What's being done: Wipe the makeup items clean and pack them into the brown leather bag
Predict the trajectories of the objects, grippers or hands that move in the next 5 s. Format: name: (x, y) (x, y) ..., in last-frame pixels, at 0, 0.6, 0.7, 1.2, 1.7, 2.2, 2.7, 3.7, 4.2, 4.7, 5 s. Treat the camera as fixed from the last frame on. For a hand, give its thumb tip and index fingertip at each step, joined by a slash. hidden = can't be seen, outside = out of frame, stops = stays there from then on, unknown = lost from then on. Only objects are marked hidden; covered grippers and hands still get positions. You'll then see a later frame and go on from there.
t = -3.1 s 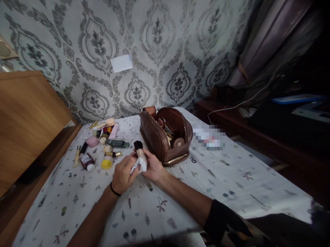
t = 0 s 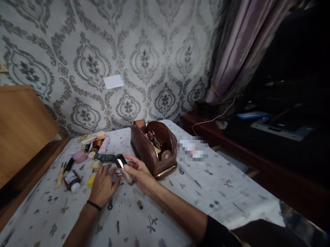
beige foundation bottle with black cap: (124, 169) (162, 130) (164, 131) (165, 133) (167, 136) (167, 137) (165, 141) (165, 148) (165, 148) (164, 146) (164, 145)
white wipe: (117, 178) (121, 172) stops
left hand: (119, 175)/(118, 169) (113, 173)/(118, 167) (115, 173)/(119, 170) (119, 168)/(124, 159) (160, 148)/(161, 152) (163, 154)/(158, 156) (164, 154)/(158, 156) unknown
right hand: (125, 166)/(123, 157) (161, 127)/(159, 119) (160, 129)/(159, 120) (162, 131)/(159, 123) (167, 138)/(165, 132) (167, 136)/(162, 135) (166, 140)/(161, 138) (165, 148)/(159, 142) (165, 143)/(162, 145) (166, 144)/(162, 143) (152, 154)/(157, 158)

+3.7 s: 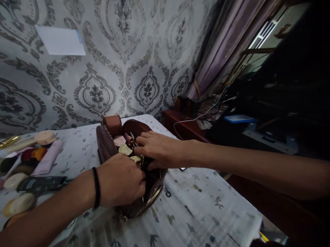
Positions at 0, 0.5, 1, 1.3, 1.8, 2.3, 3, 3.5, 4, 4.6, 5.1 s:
right hand: (148, 166)/(139, 156) (148, 158)/(143, 161) (150, 163)/(143, 161) (125, 218)/(135, 214) (46, 216)/(60, 225) (42, 218)/(59, 217) (43, 218)/(61, 216) (43, 218)/(58, 217) (41, 220)/(60, 220) (46, 214)/(54, 214) (48, 213)/(54, 215)

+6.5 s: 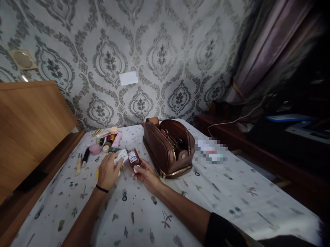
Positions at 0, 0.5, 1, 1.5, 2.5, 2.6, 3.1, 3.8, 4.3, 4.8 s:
white wipe: (121, 157) (123, 155) (128, 159) (131, 162) (125, 170) (126, 171) (123, 178) (126, 173) (129, 172) (130, 167)
dark red bottle with white cap: (134, 160) (128, 174) (136, 171) (136, 169) (132, 177) (133, 176) (132, 176) (134, 168) (139, 167) (139, 167)
left hand: (121, 158)/(120, 160) (122, 157)/(121, 154) (127, 161)/(126, 156) (132, 162)/(130, 161) (125, 164)/(127, 159) (127, 164)/(131, 161) (130, 167)/(130, 171) (133, 180)/(136, 163) (138, 177)/(134, 169) (135, 172)/(134, 159)
right hand: (133, 166)/(134, 160) (127, 185)/(122, 169) (134, 179)/(133, 170) (137, 172)/(137, 165) (135, 176)/(135, 174) (135, 175)/(135, 172) (138, 171)/(136, 169) (138, 170)/(138, 161) (136, 173)/(139, 163) (137, 170)/(138, 164)

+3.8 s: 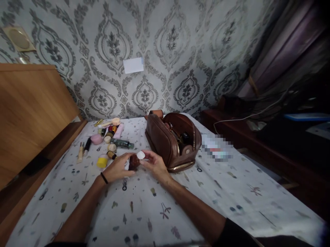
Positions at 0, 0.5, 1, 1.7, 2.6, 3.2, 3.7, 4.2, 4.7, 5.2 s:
white wipe: (127, 165) (130, 164) (131, 159) (136, 162) (140, 165) (135, 166) (135, 164) (133, 162) stops
dark red bottle with white cap: (136, 161) (141, 159) (141, 159) (144, 158) (141, 153) (145, 155) (146, 153) (143, 152) stops
left hand: (134, 171)/(137, 155) (139, 169)/(135, 161) (136, 164)/(135, 152) (143, 174)/(141, 149) (144, 170)/(148, 155) (139, 163)/(139, 151) (142, 167)/(137, 150) (139, 161)/(137, 150) stops
right hand: (139, 163)/(140, 153) (137, 165)/(141, 156) (138, 162)/(139, 156) (146, 153)/(141, 154) (146, 153)/(139, 151) (147, 152)/(143, 148) (147, 152)/(148, 147) (153, 149)/(146, 147) (151, 149)/(149, 144) (150, 149)/(151, 141)

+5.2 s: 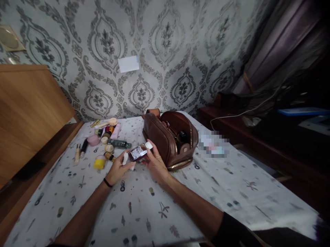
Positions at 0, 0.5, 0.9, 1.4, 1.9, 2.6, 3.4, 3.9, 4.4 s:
white wipe: (128, 161) (124, 156) (126, 157) (131, 159) (140, 162) (133, 163) (159, 177) (190, 179) (189, 183)
dark red bottle with white cap: (139, 152) (139, 153) (138, 154) (139, 154) (145, 155) (139, 152) (177, 135) (188, 128) (188, 133)
left hand: (135, 161)/(133, 150) (130, 155)/(129, 149) (132, 156)/(130, 150) (135, 158)/(133, 152) (133, 169)/(143, 157) (129, 168)/(137, 157) (154, 172)/(158, 172) (176, 173)/(191, 165) (173, 184)/(188, 179)
right hand: (147, 149)/(148, 141) (142, 155)/(146, 152) (140, 159)/(143, 155) (140, 161)/(139, 149) (140, 162)/(140, 150) (141, 168)/(134, 157) (182, 128)/(182, 127) (189, 116)/(189, 113) (178, 128)/(187, 126)

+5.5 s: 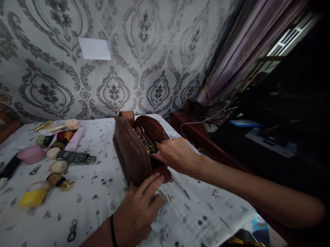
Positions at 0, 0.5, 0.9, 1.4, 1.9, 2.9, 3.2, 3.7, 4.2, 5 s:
white wipe: (159, 214) (161, 215) (159, 215) (155, 212) (127, 221) (87, 184) (90, 183) (88, 184) (85, 189) (40, 184)
left hand: (146, 207)/(160, 204) (152, 205)/(160, 203) (150, 201)/(158, 201) (140, 209)/(156, 205) (122, 219)/(130, 210) (84, 190)/(90, 180) (86, 189)/(89, 180) (84, 191)/(90, 182) (76, 198)/(88, 186) (44, 182)/(39, 180)
right hand: (154, 154)/(163, 153) (167, 174)/(156, 170) (168, 177)/(155, 163) (169, 175)/(157, 169) (155, 208)/(141, 200) (92, 164)/(89, 155) (93, 165)/(89, 157) (92, 165)/(88, 157) (92, 165)/(89, 157) (89, 167)/(84, 159)

